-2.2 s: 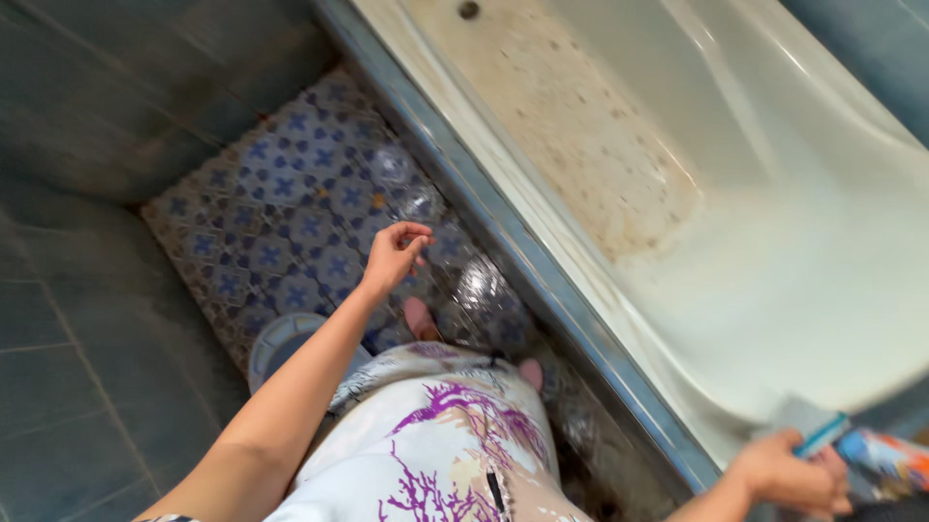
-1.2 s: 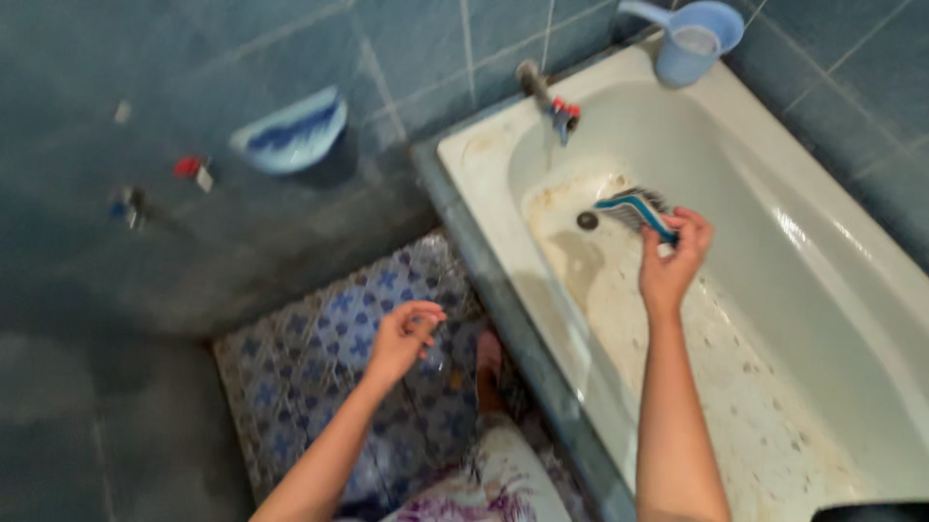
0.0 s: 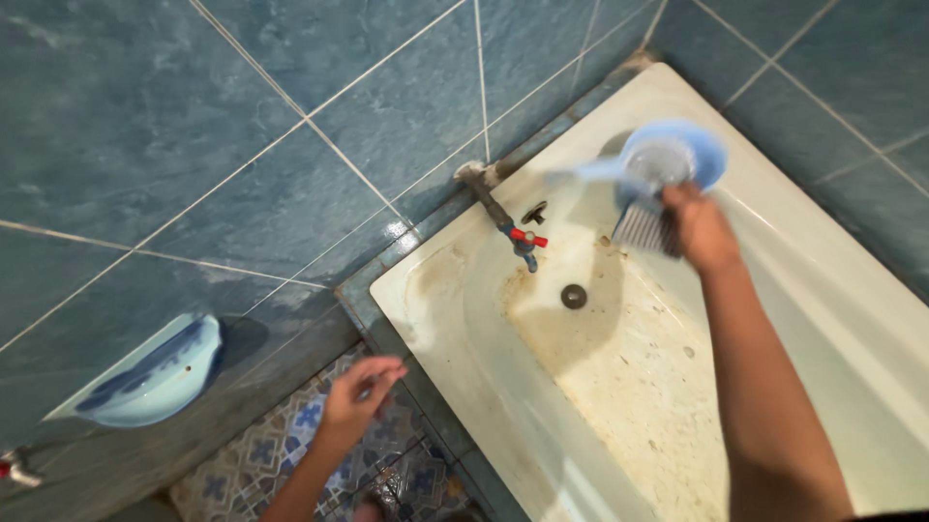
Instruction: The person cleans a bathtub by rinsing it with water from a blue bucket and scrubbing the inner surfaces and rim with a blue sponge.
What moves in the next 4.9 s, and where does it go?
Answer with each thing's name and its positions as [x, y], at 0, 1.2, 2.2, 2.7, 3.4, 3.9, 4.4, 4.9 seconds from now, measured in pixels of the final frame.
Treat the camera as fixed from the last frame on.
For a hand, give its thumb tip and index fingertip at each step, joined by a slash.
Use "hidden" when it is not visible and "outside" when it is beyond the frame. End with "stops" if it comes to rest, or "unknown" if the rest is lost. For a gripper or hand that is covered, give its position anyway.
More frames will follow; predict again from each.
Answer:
blue and gray mesh sponge: [649, 228] [481, 437] [460, 393] [455, 383] [416, 332] [457, 398] [496, 462] [517, 500]
light blue plastic water dipper: [669, 161] [398, 384] [387, 393] [369, 356] [342, 310] [388, 359] [441, 431] [423, 418]
left hand: [389, 378]/[395, 368] [376, 394]/[368, 380] [373, 403]/[357, 390] [349, 373]/[333, 364] [315, 339]/[296, 332] [357, 378]/[340, 365] [405, 433]/[389, 417] [389, 425]/[374, 411]
right hand: [671, 202]/[658, 196] [501, 451]/[519, 441] [453, 407]/[464, 389] [447, 387]/[461, 389] [403, 337]/[413, 328] [448, 419]/[454, 395] [476, 457]/[511, 463] [515, 501]/[537, 513]

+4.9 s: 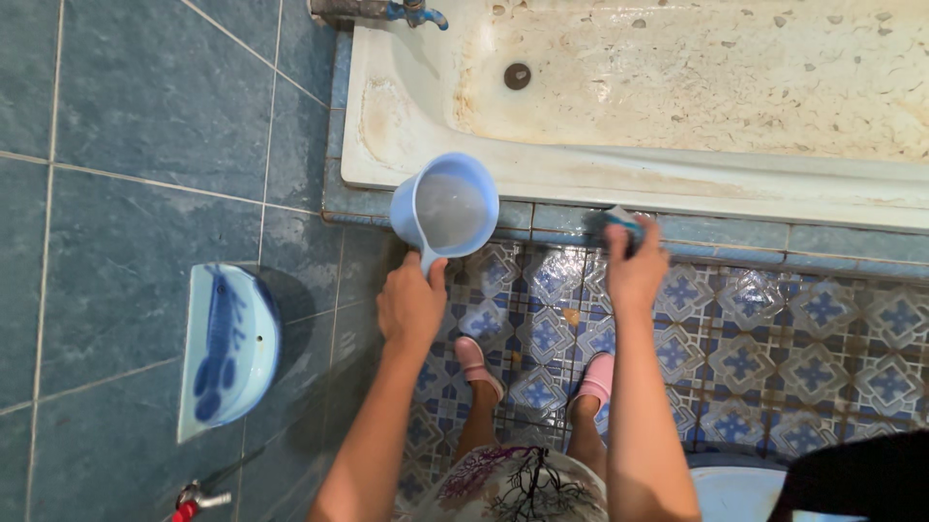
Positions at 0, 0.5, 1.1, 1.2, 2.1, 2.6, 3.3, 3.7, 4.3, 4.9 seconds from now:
blue and gray mesh sponge: [615, 229] [499, 217] [660, 235] [711, 235] [738, 231] [630, 233] [553, 215] [507, 204] [466, 162] [588, 165]
light blue plastic water dipper: [446, 206] [427, 201] [499, 201] [522, 201] [604, 179] [533, 187] [380, 185] [370, 178] [382, 149] [483, 132]
left hand: [442, 259]/[424, 266] [423, 256]/[403, 266] [486, 251]/[462, 257] [508, 252]/[484, 256] [583, 234]/[554, 230] [520, 245]/[498, 242] [382, 246]/[361, 257] [369, 236]/[347, 239] [381, 213]/[362, 224] [474, 194]/[450, 198]
right hand: [613, 229]/[641, 222] [509, 230]/[508, 210] [667, 254]/[667, 225] [709, 250]/[712, 227] [730, 246]/[740, 221] [618, 246]/[635, 217] [395, 250]/[396, 240] [481, 235]/[479, 203] [442, 187]/[437, 154] [563, 192]/[565, 156]

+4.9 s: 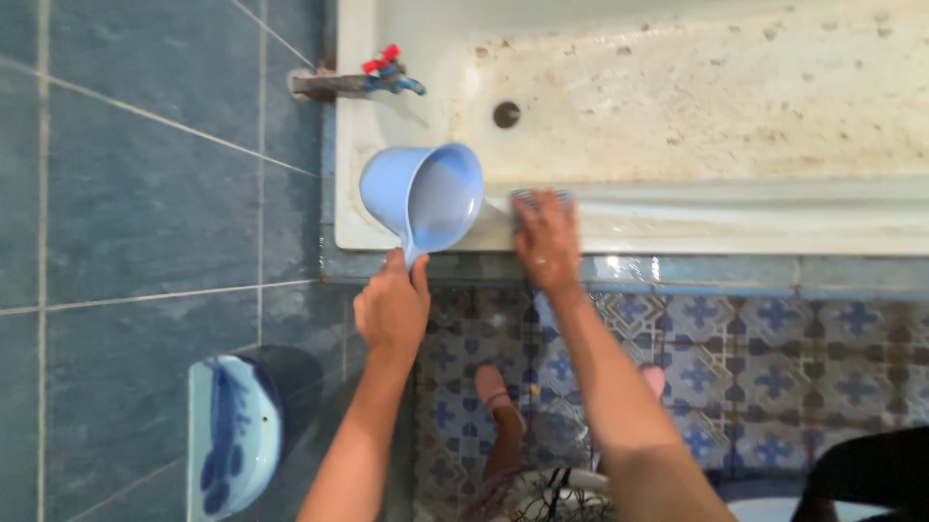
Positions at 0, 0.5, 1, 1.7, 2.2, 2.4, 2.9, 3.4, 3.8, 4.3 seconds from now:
blue and gray mesh sponge: [541, 206] [581, 210] [765, 211] [838, 248] outside outside outside [662, 286] [477, 398] outside
light blue plastic water dipper: [424, 196] [515, 178] [635, 152] [824, 148] [921, 166] outside [897, 180] [537, 301] [459, 459] outside
left hand: [421, 257]/[402, 262] [508, 244]/[484, 242] [607, 230]/[587, 207] [756, 232]/[745, 199] [839, 246]/[830, 212] [867, 258]/[863, 222] [799, 269]/[821, 227] [535, 419]/[514, 362] outside/[472, 514] outside
right hand: [521, 234]/[517, 200] [559, 231]/[565, 201] [734, 206]/[735, 192] [782, 259]/[852, 227] [908, 248]/outside outside outside [648, 303]/[673, 272] [487, 423]/[467, 420] outside

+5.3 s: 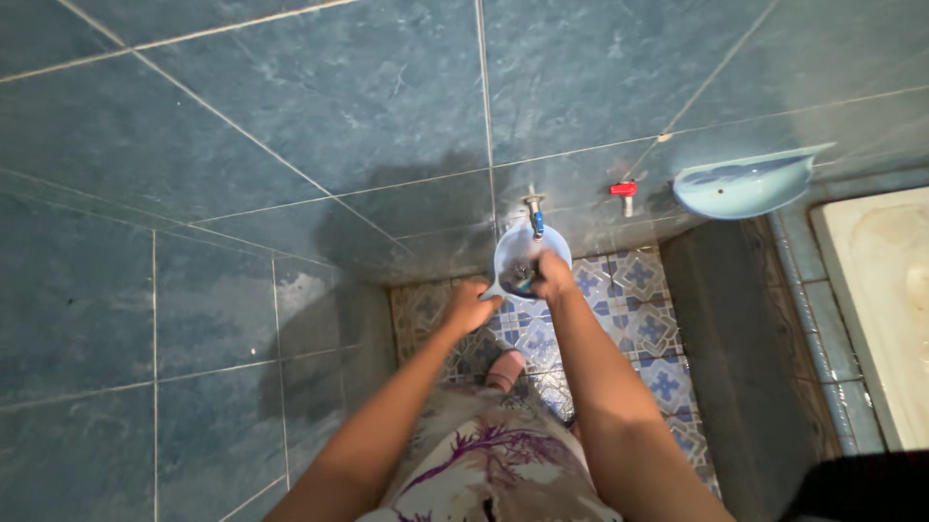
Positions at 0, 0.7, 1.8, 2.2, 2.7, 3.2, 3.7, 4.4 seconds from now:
blue and gray mesh sponge: [525, 276] [510, 265] [505, 259] [507, 251] [509, 248] [504, 258] [611, 295] [791, 359]
light blue plastic water dipper: [530, 261] [532, 257] [528, 251] [534, 245] [529, 241] [523, 249] [564, 260] [858, 396]
blue tap handle: [537, 223] [537, 223] [537, 223] [537, 223] [516, 215] [520, 214] stops
left hand: [500, 298]/[494, 298] [503, 296]/[496, 302] [505, 293]/[495, 288] [510, 285]/[499, 286] [508, 278]/[501, 278] [504, 283]/[496, 287] [528, 295]/[516, 294] [782, 399]/[760, 383]
right hand: [529, 245]/[525, 244] [539, 235]/[529, 227] [537, 255]/[529, 245] [540, 251]/[532, 234] [546, 227]/[518, 200] [518, 224]/[511, 215] [522, 230]/[536, 217] [765, 369]/[802, 342]

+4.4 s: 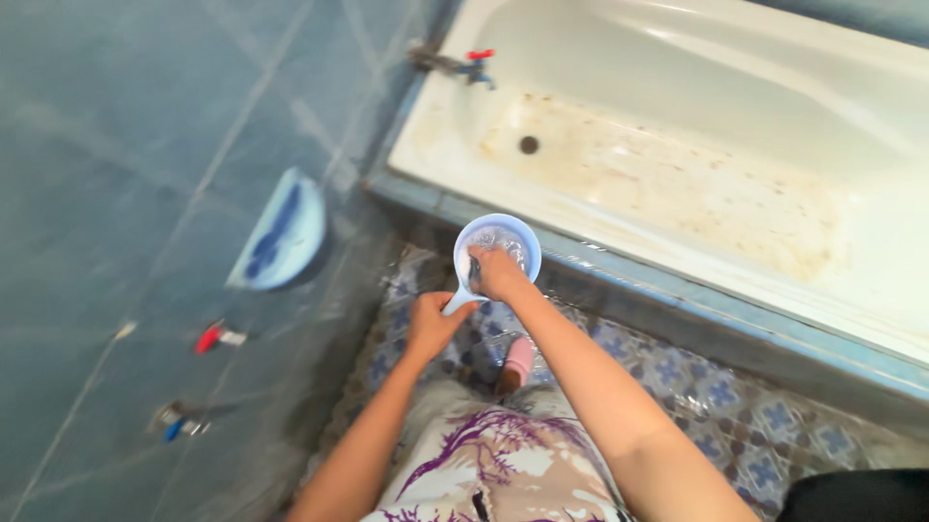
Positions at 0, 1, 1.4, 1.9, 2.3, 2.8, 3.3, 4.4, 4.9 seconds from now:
blue and gray mesh sponge: [478, 265] [712, 252] [666, 274] [738, 294] [805, 325] [864, 363] outside outside outside
light blue plastic water dipper: [498, 254] [685, 176] [710, 186] [778, 225] [862, 249] outside outside outside outside
left hand: [475, 306]/[464, 309] [613, 220]/[596, 214] [625, 226]/[613, 213] [683, 261]/[670, 249] [752, 280]/[740, 263] [829, 301]/[813, 289] [897, 323]/[881, 306] outside outside
right hand: [475, 288]/[470, 250] [709, 254]/[717, 238] [650, 270]/[660, 265] [714, 289]/[726, 281] [794, 323]/[786, 317] [841, 354]/[844, 346] [899, 374]/[927, 364] outside outside

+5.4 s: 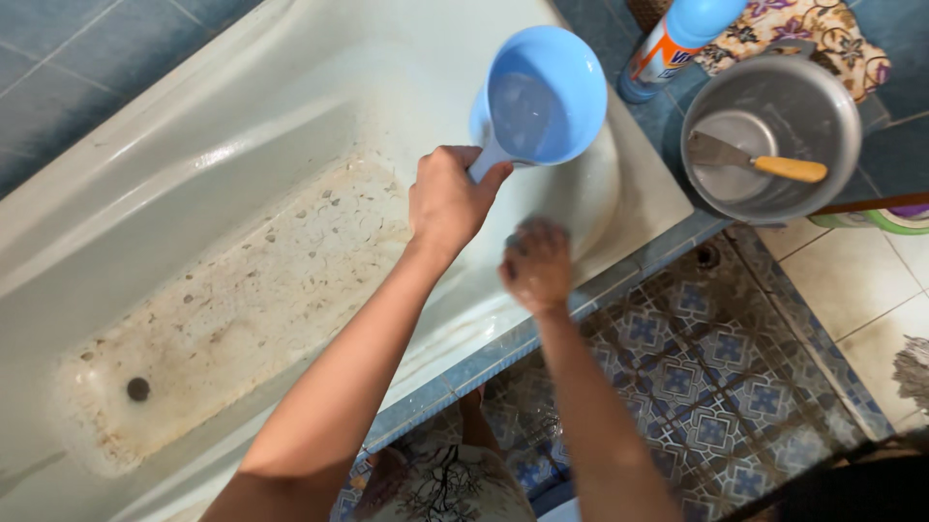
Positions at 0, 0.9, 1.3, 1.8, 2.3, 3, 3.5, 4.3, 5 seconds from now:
blue and gray mesh sponge: [537, 236] [580, 254] [589, 254] [578, 268] [543, 45] [527, 13] outside outside outside
light blue plastic water dipper: [541, 99] [826, 151] [784, 160] stops
left hand: [508, 170]/[490, 177] [815, 226]/[802, 229] [707, 262]/[720, 250] [492, 341]/[483, 344] [460, 355]/[449, 355] [452, 340]/[444, 344] [458, 336]/[452, 340] [456, 348]/[452, 351] [462, 362]/[457, 361]
right hand: [506, 264]/[514, 258] [552, 262]/[553, 263] [562, 267]/[562, 269] [558, 283]/[555, 285] [535, 87]/[525, 79] [525, 43]/outside outside outside [536, 13]/outside

